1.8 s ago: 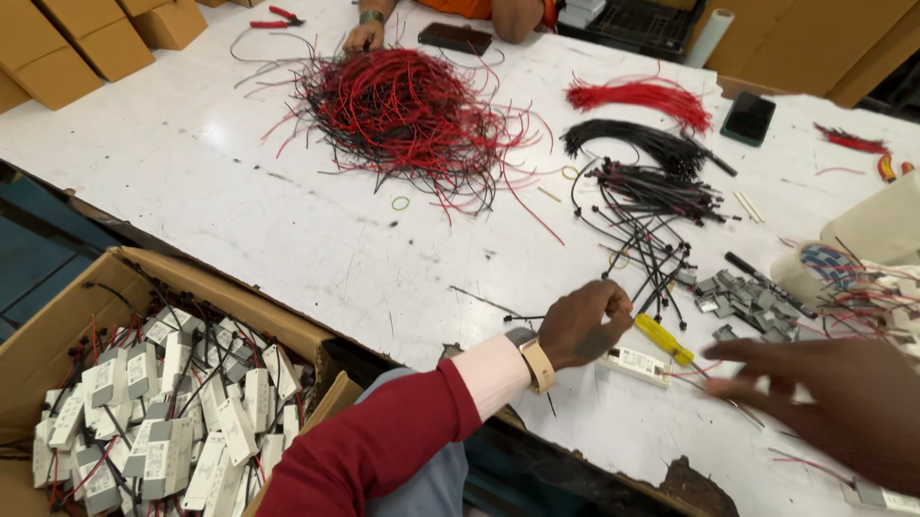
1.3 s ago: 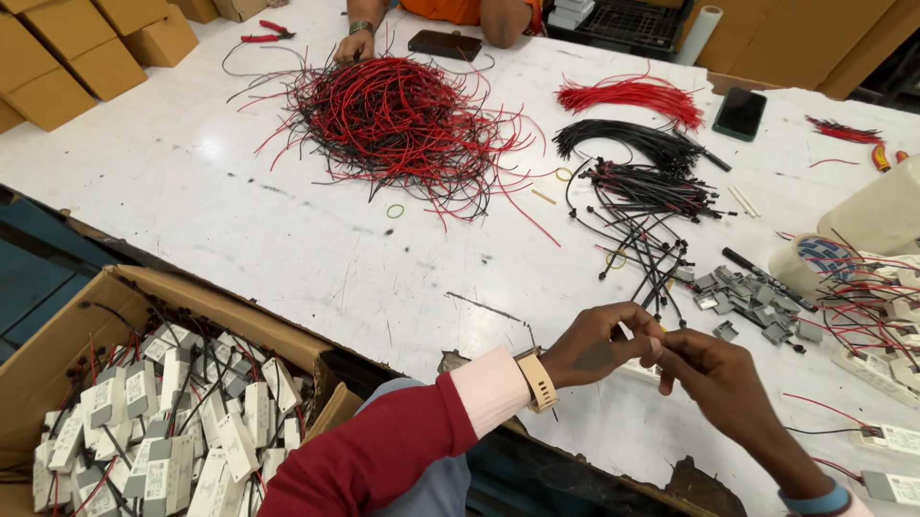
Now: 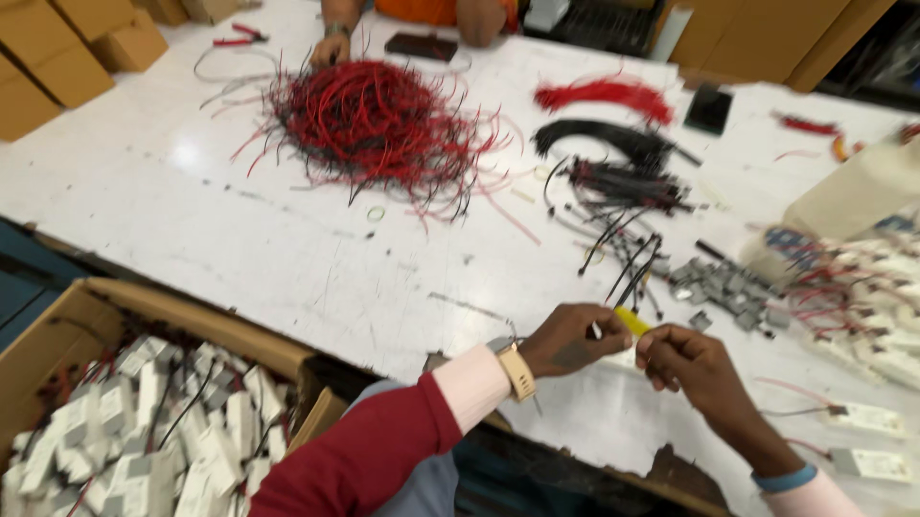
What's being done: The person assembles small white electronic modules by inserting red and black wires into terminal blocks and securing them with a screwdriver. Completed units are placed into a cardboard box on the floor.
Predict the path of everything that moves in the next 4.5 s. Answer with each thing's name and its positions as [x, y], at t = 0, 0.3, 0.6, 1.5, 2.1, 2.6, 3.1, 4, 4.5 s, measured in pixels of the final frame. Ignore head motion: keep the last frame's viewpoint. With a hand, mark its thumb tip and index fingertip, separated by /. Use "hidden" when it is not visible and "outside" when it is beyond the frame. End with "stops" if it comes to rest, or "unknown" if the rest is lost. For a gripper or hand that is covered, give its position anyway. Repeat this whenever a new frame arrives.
black connector cable: [597, 332] [598, 336] [598, 334] [594, 327] [517, 334] [520, 337] [522, 333] [527, 329] [504, 319]
left hand: [629, 342]/[623, 339] [628, 351]/[624, 340] [625, 350]/[624, 339] [628, 340]/[624, 336] [619, 348]/[613, 340] [630, 342]/[621, 339] [625, 342]/[617, 339] [633, 338]/[628, 333] [603, 327]/[599, 323]
right hand: [650, 343]/[638, 352] [652, 346]/[640, 355] [651, 347]/[643, 358] [646, 341]/[635, 341] [645, 338]/[631, 343] [651, 333]/[633, 343] [652, 331]/[635, 346] [656, 328]/[646, 345] [671, 333]/[668, 329]

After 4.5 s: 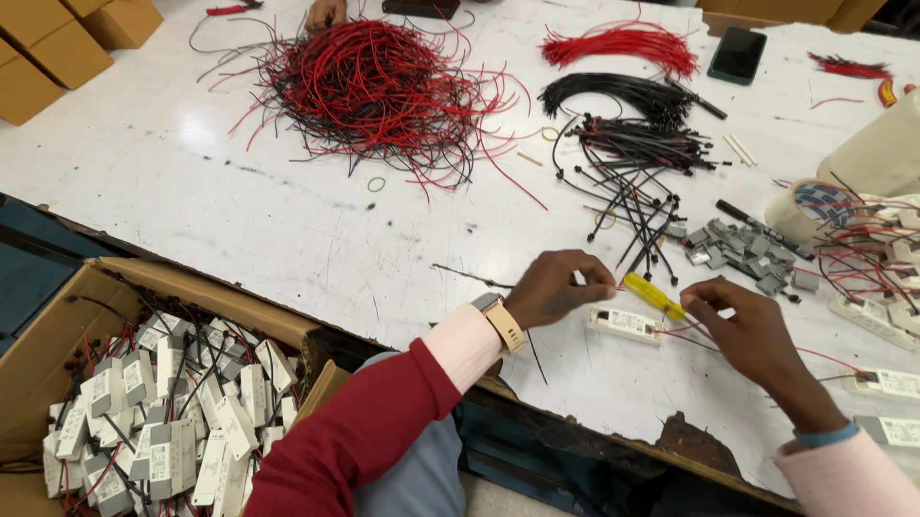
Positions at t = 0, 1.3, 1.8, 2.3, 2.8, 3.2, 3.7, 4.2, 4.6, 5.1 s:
white electronic module: [625, 325] [638, 323] [644, 322] [651, 322] [648, 323] [648, 321] [651, 321] [643, 323] [644, 336] [633, 329]
yellow-handled screwdriver: [676, 312] [798, 235] [751, 256] [725, 267] [710, 275] [708, 276] [705, 279] [694, 283] [692, 281] [635, 291]
black connector cable: [510, 287] [522, 285] [527, 279] [528, 295] [528, 298] [529, 300] [527, 298] [535, 296] [532, 288] hidden
left hand: [615, 294]/[610, 289] [599, 311]/[597, 306] [601, 310]/[599, 305] [603, 316]/[603, 313] [603, 317]/[605, 315] [602, 319]/[603, 318] [609, 323]/[612, 316] [608, 320]/[610, 310] [605, 328]/[606, 319] [597, 325]/[599, 328]
right hand: [688, 298]/[685, 294] [791, 215]/[799, 227] [758, 200]/[746, 243] [720, 224]/[722, 270] [697, 233]/[711, 275] [698, 233]/[708, 275] [693, 235]/[699, 272] [689, 235]/[697, 274] [691, 229]/[697, 268] [622, 299]/[625, 280]

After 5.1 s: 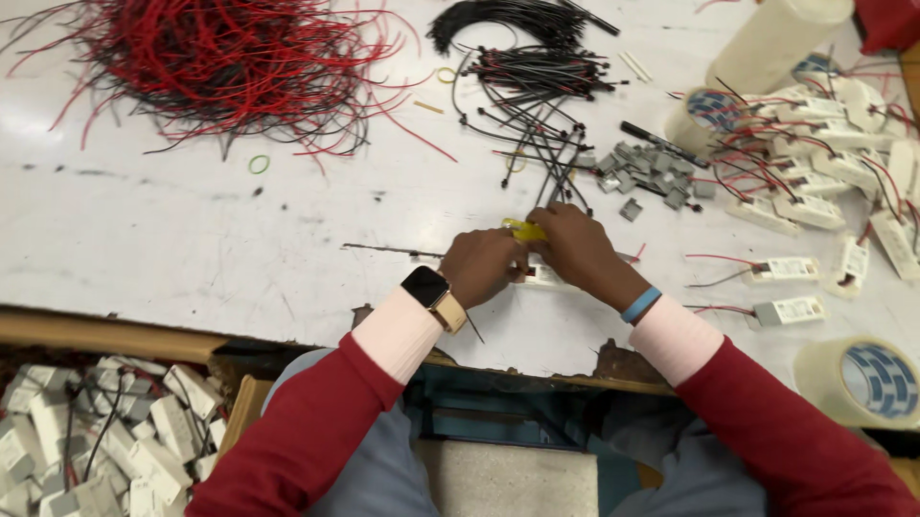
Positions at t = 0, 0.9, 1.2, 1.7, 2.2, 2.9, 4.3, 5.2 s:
white electronic module: [543, 274] [540, 274] [536, 277] [536, 276] [532, 276] [544, 277] [540, 280] [536, 251]
yellow-handled screwdriver: [543, 234] [516, 246] stops
grey plastic end cap: hidden [548, 263] [542, 261] [535, 264] [530, 265] [531, 273] [529, 276] [538, 244]
left hand: [514, 275]/[516, 277] [519, 268]/[519, 266] [517, 269]/[520, 266] [514, 267]/[518, 264] [515, 270]/[515, 270] [516, 271]/[517, 272] [518, 273]/[515, 271] [543, 260]/[521, 271]
right hand: [533, 244]/[534, 224] [554, 271]/[533, 255] [539, 274]/[533, 247] [533, 275]/[527, 254] [526, 282]/[525, 257] [528, 295]/[523, 261] [522, 296]/[521, 263] [532, 268]/[535, 239]

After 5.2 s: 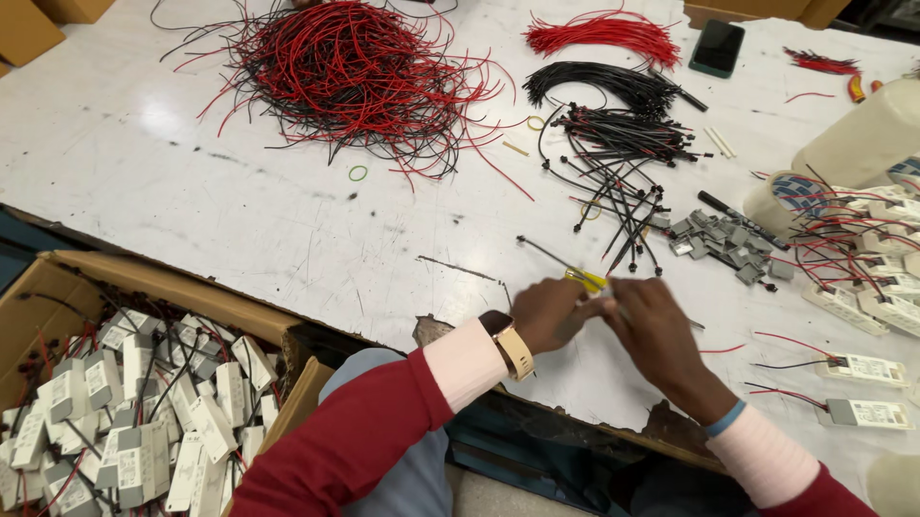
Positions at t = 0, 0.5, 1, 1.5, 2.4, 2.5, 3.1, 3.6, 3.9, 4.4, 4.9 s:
white electronic module: [607, 297] [628, 266] [640, 273] [639, 261] [638, 265] [638, 265] [647, 274] [651, 277] [620, 241] [637, 256] [641, 262]
black connector cable: [553, 257] [556, 221] [587, 308] [641, 285] [755, 236] [757, 233] [800, 276] [809, 287] [747, 306] [774, 292] [763, 273]
grey plastic end cap: [614, 289] [628, 268] [647, 281] [642, 270] [648, 276] [650, 277] [661, 280] [668, 283] [660, 280] [649, 268] [651, 271]
left hand: [612, 306]/[586, 314] [628, 273]/[634, 253] [636, 288]/[642, 254] [637, 288]/[637, 246] [632, 276]/[639, 238] [632, 277]/[640, 238] [640, 296]/[655, 250] [646, 296]/[663, 248] [618, 255]/[636, 230] [633, 267]/[645, 229] [633, 276]/[646, 233]
right hand: [600, 312]/[609, 285] [624, 293]/[641, 254] [639, 285]/[651, 252] [651, 281]/[656, 250] [649, 275]/[639, 267] [648, 276]/[639, 268] [649, 292]/[669, 274] [652, 296]/[681, 295] [653, 290]/[669, 269] [639, 281]/[657, 248] [643, 283]/[657, 251]

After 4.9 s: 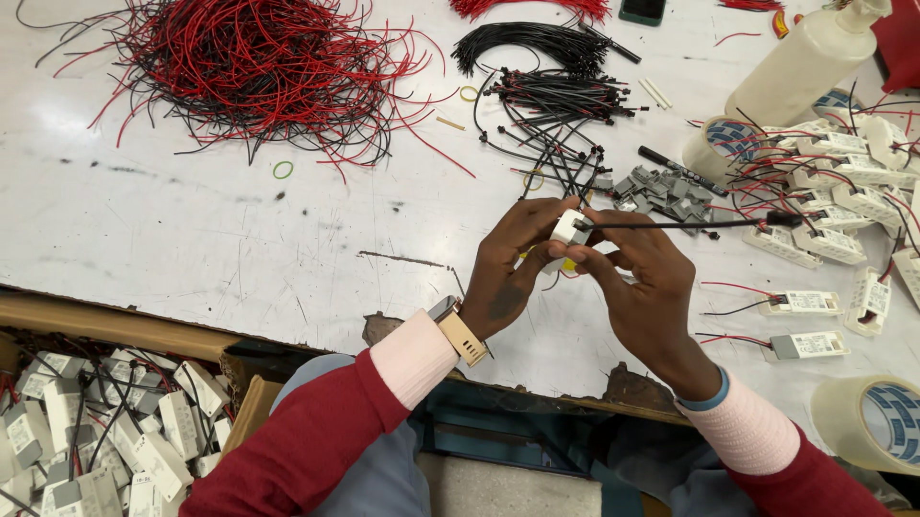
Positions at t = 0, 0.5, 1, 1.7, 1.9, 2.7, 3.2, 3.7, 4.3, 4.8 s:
white electronic module: [571, 230] [568, 232] [579, 254] [575, 247] [578, 239] [567, 258] [573, 244] [573, 278] [567, 283] [561, 287]
black connector cable: [687, 224] [685, 245] [661, 207] [620, 254] [620, 260] [627, 179] [730, 149] [737, 246] [669, 251] [708, 231]
grey plastic end cap: [581, 237] [577, 241] [589, 247] [583, 252] [581, 246] [573, 254] [598, 241] [591, 280] [588, 286] [578, 292]
left hand: [565, 244]/[572, 198] [560, 245]/[572, 202] [565, 250]/[588, 214] [584, 267]/[586, 217] [578, 260]/[579, 219] [573, 258]/[575, 230] [604, 283]/[579, 189] [621, 322]/[599, 213] [625, 323]/[600, 228] [614, 314]/[597, 248]
right hand: [575, 251]/[585, 216] [568, 254]/[579, 228] [583, 250]/[604, 238] [591, 258]/[600, 221] [590, 260]/[594, 204] [582, 255]/[585, 227] [611, 246]/[604, 224] [591, 282]/[582, 279] [593, 289]/[577, 265] [599, 288]/[572, 256]

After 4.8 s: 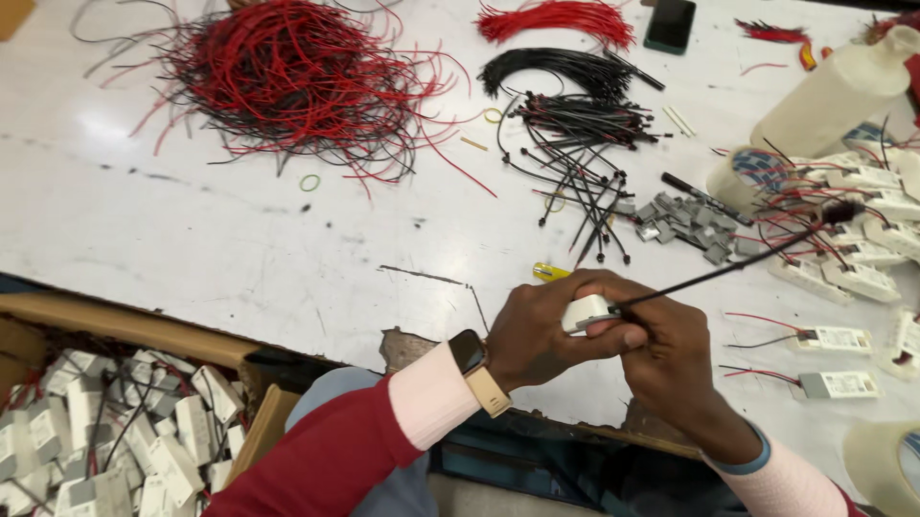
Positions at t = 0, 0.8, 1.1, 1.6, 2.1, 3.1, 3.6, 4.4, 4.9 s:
white electronic module: [585, 313] [508, 297] [486, 264] [546, 288] [573, 322] [579, 328] [586, 324] [586, 325] [577, 327]
black connector cable: [733, 266] [551, 213] [465, 168] [581, 225] [646, 303] [679, 323] [699, 335] [700, 342] [697, 344]
grey plastic end cap: [602, 319] [514, 263] [480, 231] [555, 262] [600, 315] [612, 335] hidden hidden hidden
grey plastic end cap: hidden hidden hidden hidden hidden [605, 309] [578, 318] [567, 320] [565, 321]
left hand: [638, 342]/[623, 277] [514, 267]/[529, 237] [480, 255]/[483, 207] [553, 331]/[546, 248] [551, 352]/[575, 310] [543, 323]/[537, 324] [546, 319]/[549, 321] stops
right hand: [623, 316]/[597, 283] [586, 304]/[577, 299] [565, 334]/[558, 327] [677, 255]/[663, 237] [645, 254]/[655, 249] [601, 312]/[610, 304] [581, 333]/[572, 292] [574, 338]/[565, 307] [578, 342]/[566, 318]

